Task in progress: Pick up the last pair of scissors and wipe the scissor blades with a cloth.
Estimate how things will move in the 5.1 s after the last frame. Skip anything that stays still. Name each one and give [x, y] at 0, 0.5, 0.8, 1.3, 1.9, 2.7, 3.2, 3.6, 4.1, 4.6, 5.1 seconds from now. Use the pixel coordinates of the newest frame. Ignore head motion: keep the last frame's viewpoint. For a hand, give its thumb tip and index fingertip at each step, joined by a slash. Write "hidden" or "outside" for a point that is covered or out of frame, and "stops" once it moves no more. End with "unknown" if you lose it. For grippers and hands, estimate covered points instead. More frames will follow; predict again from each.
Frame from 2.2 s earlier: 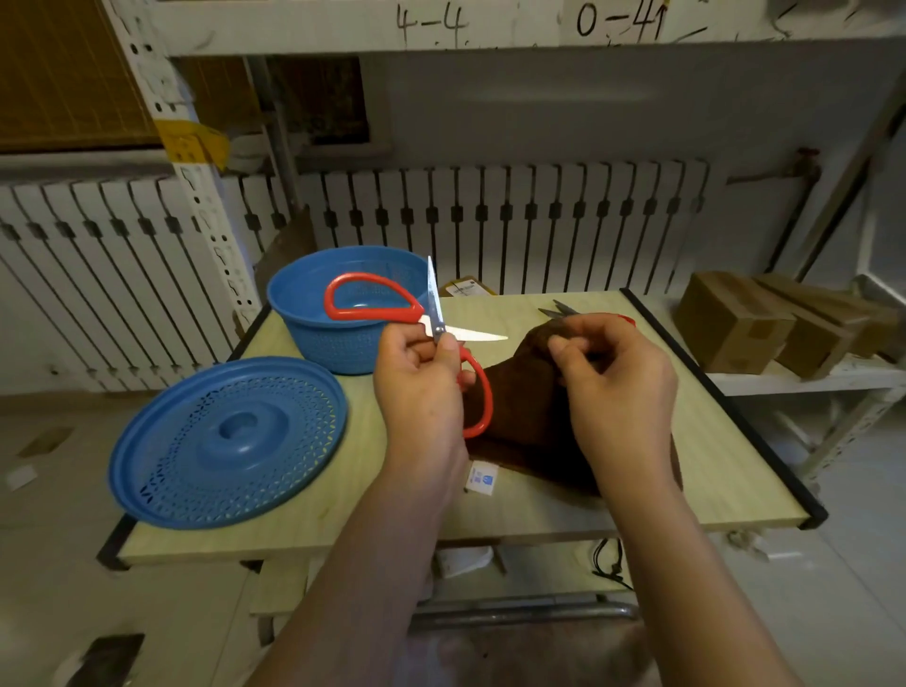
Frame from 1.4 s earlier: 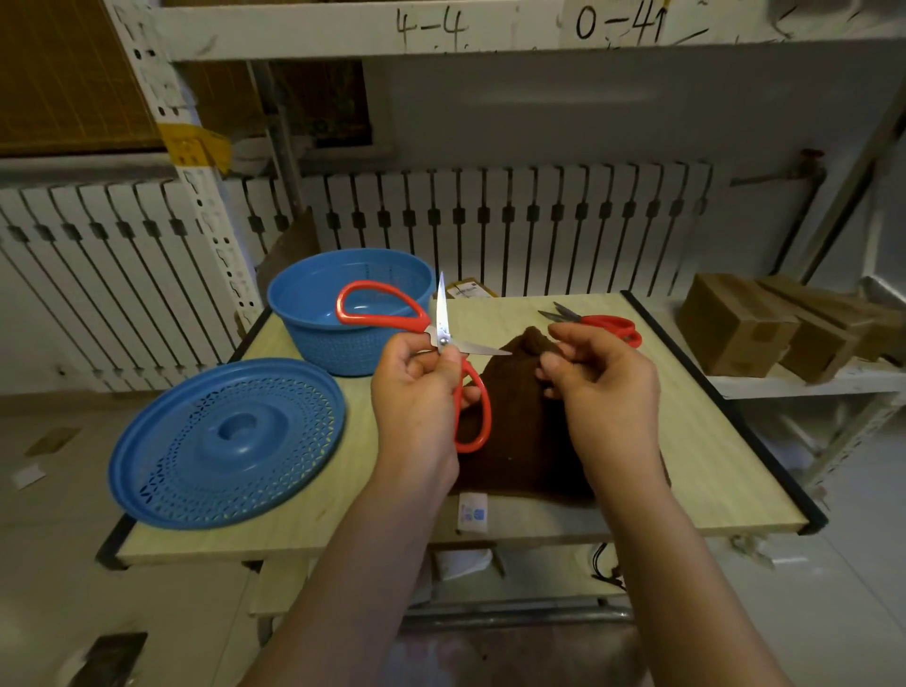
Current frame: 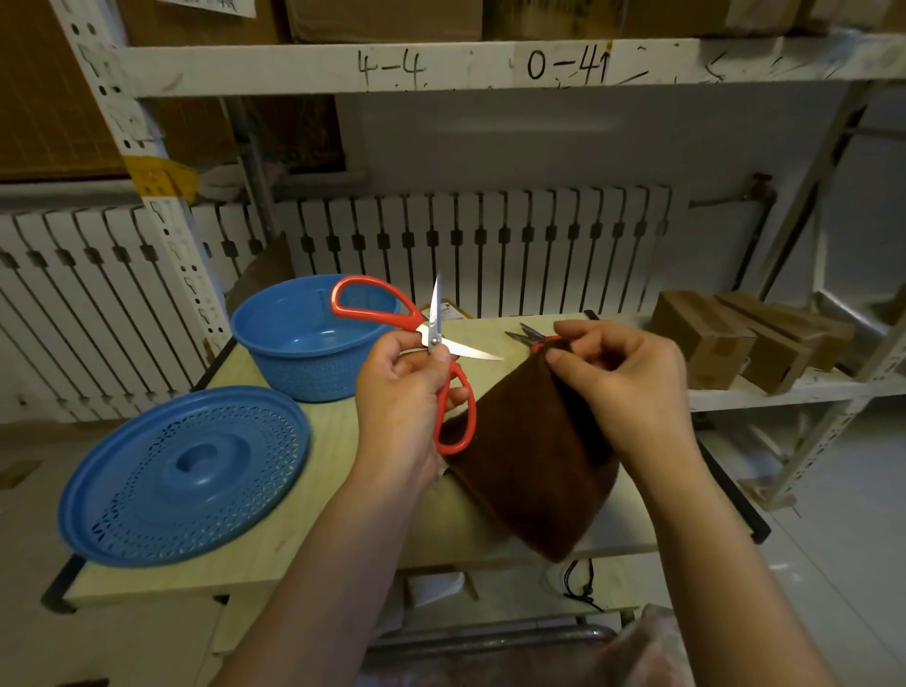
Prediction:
red-handled scissors: [432, 339] [415, 335] [419, 341] [431, 352] [437, 362] [437, 365] [430, 361] [396, 348] [404, 353] [426, 355] [440, 370]
brown cloth: [531, 453] [519, 458] [485, 470] [485, 486] [481, 492] [475, 500] [476, 494] [501, 464] [488, 465] [508, 431] [479, 455]
left hand: [442, 343]/[436, 332] [426, 344]/[414, 328] [429, 349]/[418, 331] [441, 363]/[431, 347] [439, 372]/[438, 362] [444, 379]/[442, 368] [437, 373]/[437, 361] [403, 354]/[400, 343] [408, 362]/[405, 344] [420, 363]/[429, 342] [439, 380]/[443, 350]
right hand: [548, 354]/[559, 363] [535, 370]/[518, 350] [492, 375]/[487, 351] [479, 356]/[473, 356] [471, 366]/[462, 365] [461, 361]/[455, 361] [467, 362]/[463, 358] [517, 355]/[510, 342] [505, 371]/[495, 360] [514, 336]/[501, 321] [477, 383]/[472, 373]

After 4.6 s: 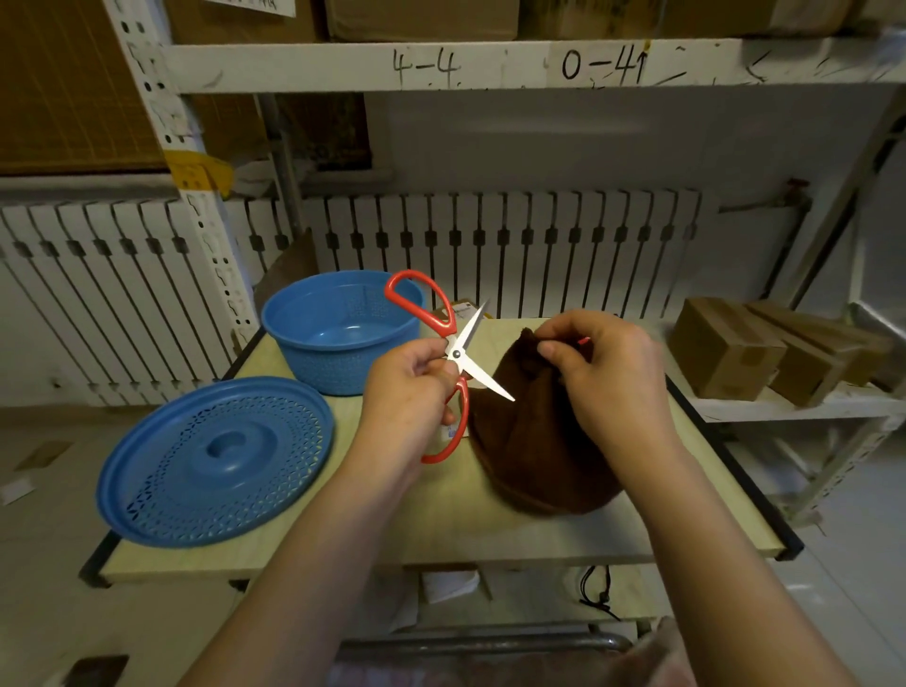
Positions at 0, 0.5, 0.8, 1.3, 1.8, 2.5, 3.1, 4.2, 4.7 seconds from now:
red-handled scissors: [454, 353] [468, 368] [475, 376] [475, 382] [479, 391] [486, 397] [486, 391] [478, 389] [477, 386]
brown cloth: [535, 432] [505, 454] [503, 461] [495, 469] [494, 470] [499, 474] [502, 468] [504, 462] [501, 458]
left hand: [449, 360]/[458, 340] [467, 378]/[471, 348] [473, 384]/[476, 355] [471, 391]/[477, 357] [469, 405]/[481, 375] [481, 414]/[494, 395] [482, 403]/[488, 379] [473, 397]/[482, 382] [478, 400]/[482, 385]
right hand: [544, 337]/[531, 321] [505, 382]/[502, 372] [503, 385]/[505, 372] [498, 390]/[514, 385] [488, 412]/[501, 399] [495, 407]/[502, 404] [492, 391]/[500, 392] [487, 391]/[506, 389] [503, 376]/[507, 385]

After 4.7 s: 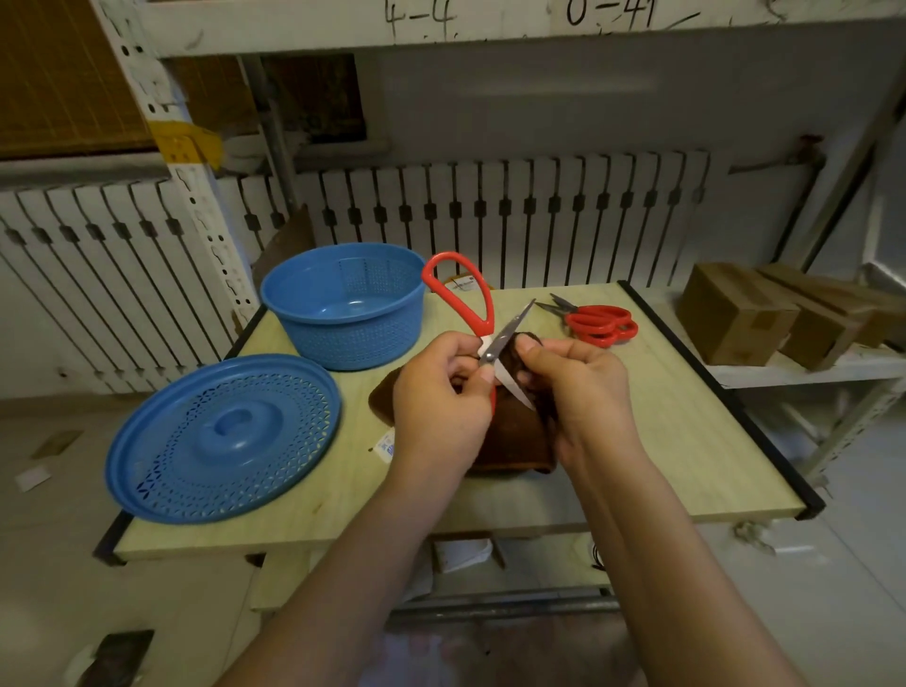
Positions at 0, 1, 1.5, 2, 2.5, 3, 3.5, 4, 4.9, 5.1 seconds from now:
red-handled scissors: [487, 353] [480, 351] [478, 342] [471, 344] [480, 341] [482, 337] [483, 333] [473, 337] [460, 316] [465, 318]
brown cloth: [514, 425] [506, 417] [504, 417] [510, 411] [509, 410] [509, 406] [509, 407] [515, 403] [519, 379] [528, 361]
left hand: [488, 367]/[493, 350] [471, 367]/[482, 359] [473, 362]/[485, 359] [471, 358]/[476, 346] [476, 358]/[483, 346] [479, 359]/[488, 353] [476, 360]/[489, 349] [473, 351]/[479, 340] [459, 333]/[466, 322] [462, 334]/[469, 322]
right hand: [513, 342]/[517, 351] [495, 330]/[517, 340] [486, 340]/[507, 344] [510, 327]/[524, 335] [506, 326]/[522, 334] [495, 326]/[517, 330] [491, 337]/[514, 335] [512, 327]/[526, 333] [524, 315]/[544, 316] [515, 312]/[539, 310]

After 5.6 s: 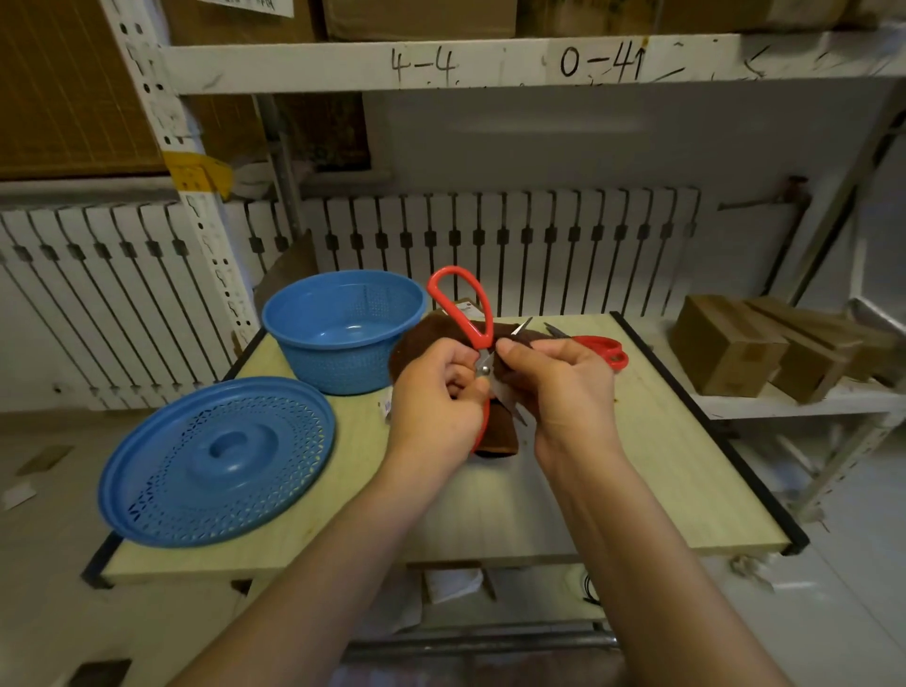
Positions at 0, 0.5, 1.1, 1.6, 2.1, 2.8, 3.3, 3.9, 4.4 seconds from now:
red-handled scissors: [483, 361] [472, 365] [466, 384] [473, 371] [479, 375] [438, 364] [480, 366] [448, 376] [480, 362]
brown cloth: [493, 399] [501, 408] [515, 370] [495, 436] [480, 433] [508, 392] [489, 425] [507, 390] [484, 430]
left hand: [483, 381]/[490, 368] [471, 377]/[476, 369] [461, 398]/[470, 390] [470, 379]/[477, 367] [478, 384]/[483, 351] [438, 379]/[441, 344] [479, 373]/[491, 342] [448, 385]/[455, 350] [481, 368]/[492, 339]
right hand: [496, 346]/[514, 339] [495, 357]/[515, 356] [547, 335]/[584, 325] [489, 370]/[504, 364] [484, 368]/[515, 345] [539, 352]/[556, 336] [488, 365]/[493, 353] [537, 347]/[543, 336] [481, 369]/[484, 359]

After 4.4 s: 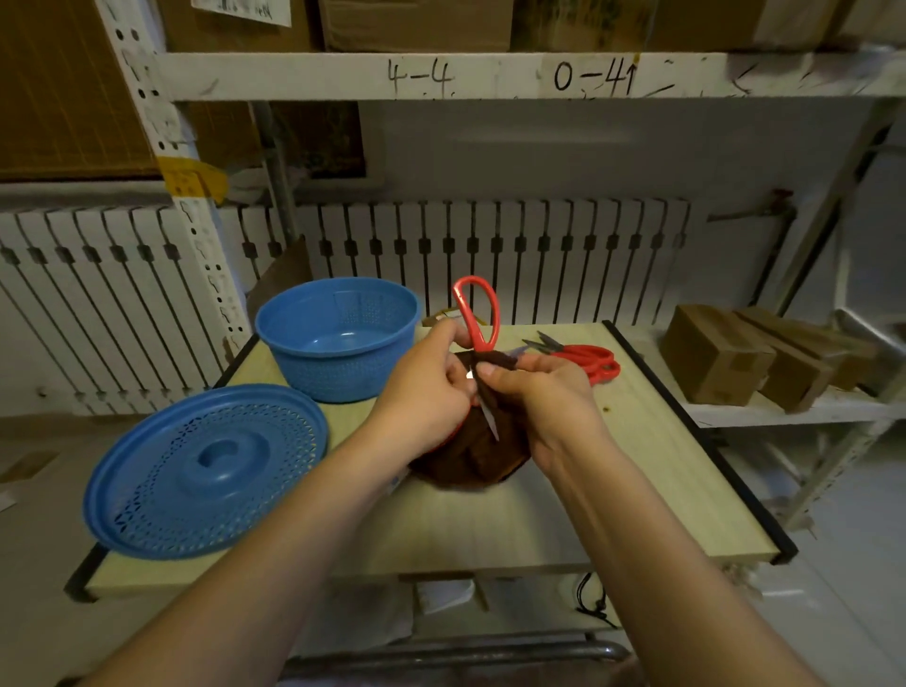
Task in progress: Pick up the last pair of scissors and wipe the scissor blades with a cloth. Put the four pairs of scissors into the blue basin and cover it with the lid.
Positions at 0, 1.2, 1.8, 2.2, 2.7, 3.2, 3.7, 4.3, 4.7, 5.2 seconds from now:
red-handled scissors: [474, 371] [464, 348] [434, 315] [454, 334] [452, 318] [454, 315] [459, 314] [469, 325] [479, 310] [424, 344]
brown cloth: [478, 439] [478, 430] [493, 458] [483, 465] stops
blue basin: [338, 339] [338, 339] [338, 339] [338, 339] [338, 339] [338, 339] [338, 339] [341, 328] [417, 345] [439, 342]
left hand: [475, 376]/[486, 348] [456, 353]/[472, 318] [435, 328]/[427, 293] [462, 381]/[458, 311] [458, 351]/[472, 310] [455, 326]/[469, 326] [464, 314]/[471, 313] [374, 350]/[390, 344] [411, 361]/[434, 349] [435, 356]/[436, 367]
right hand: [475, 378]/[478, 368] [475, 367]/[486, 349] [509, 397]/[518, 376] [534, 418]/[497, 390] [472, 327]/[470, 277] [472, 320]/[474, 295] [457, 336]/[468, 288] [469, 353]/[476, 300] [485, 332]/[481, 284] [424, 350]/[423, 341]

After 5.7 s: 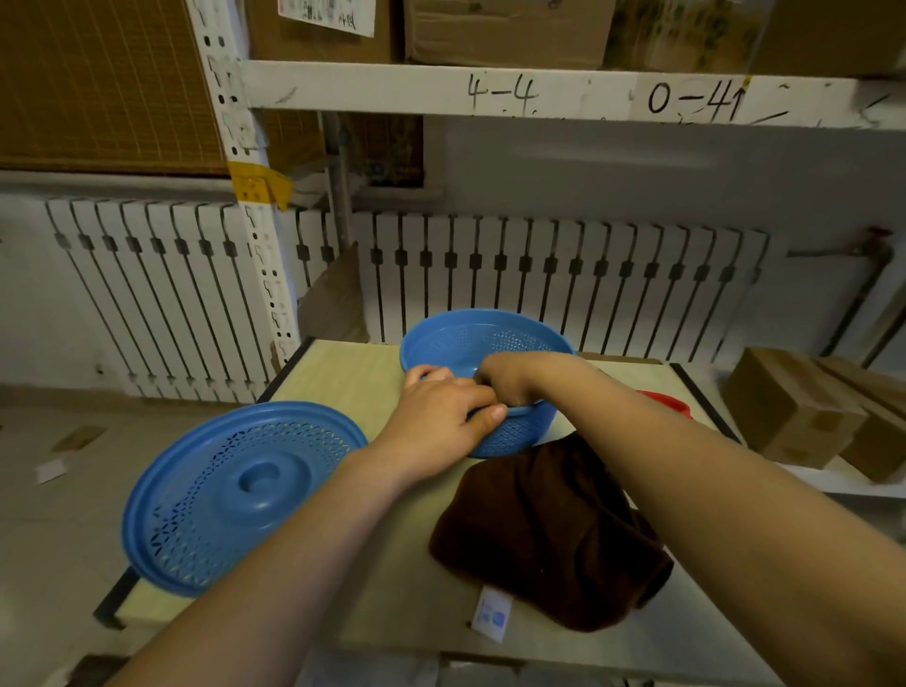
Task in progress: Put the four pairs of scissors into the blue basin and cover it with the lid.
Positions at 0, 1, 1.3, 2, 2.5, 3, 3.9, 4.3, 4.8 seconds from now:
red-handled scissors: [665, 402] [644, 404] [644, 405] [527, 381] [537, 396] [537, 396] hidden hidden hidden
red-handled scissors: [701, 439] [701, 439] [701, 439] hidden hidden [655, 413] [520, 373] [499, 390] [537, 392]
left hand: [503, 397]/[499, 418] [544, 387]/[539, 408] [545, 392]/[546, 399] [532, 397]/[534, 404] [534, 397]/[535, 402] [538, 396]/[524, 410] [471, 395]/[467, 375] [472, 394]/[466, 379] [526, 378]/[517, 372]
right hand: [480, 406]/[480, 409] [631, 403]/[639, 401] [620, 400]/[639, 392] [517, 385]/[537, 374] [528, 367]/[528, 356] [641, 411]/[651, 405] [504, 370]/[513, 361] [500, 396]/[500, 391] [536, 341]/[532, 345]

